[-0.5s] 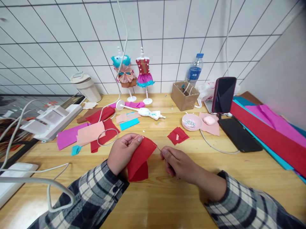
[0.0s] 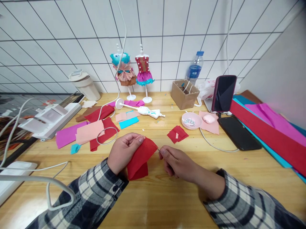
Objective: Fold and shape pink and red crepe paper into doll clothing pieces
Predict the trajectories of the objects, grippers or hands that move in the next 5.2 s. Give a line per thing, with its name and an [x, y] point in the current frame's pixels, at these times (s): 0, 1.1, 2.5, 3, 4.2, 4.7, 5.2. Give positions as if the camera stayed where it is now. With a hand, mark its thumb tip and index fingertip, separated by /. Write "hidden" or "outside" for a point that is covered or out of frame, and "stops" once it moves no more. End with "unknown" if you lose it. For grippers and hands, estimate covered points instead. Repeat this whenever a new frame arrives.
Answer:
folded red crepe paper: [141, 158] [142, 159] [143, 160] [143, 160] [143, 162] [145, 164] [145, 164]
left hand: [145, 139]/[144, 140] [145, 138]/[144, 141] [148, 140]/[146, 142] [148, 140]/[147, 143] [148, 142]/[147, 144] [149, 144]/[148, 147] [149, 144]/[149, 148]

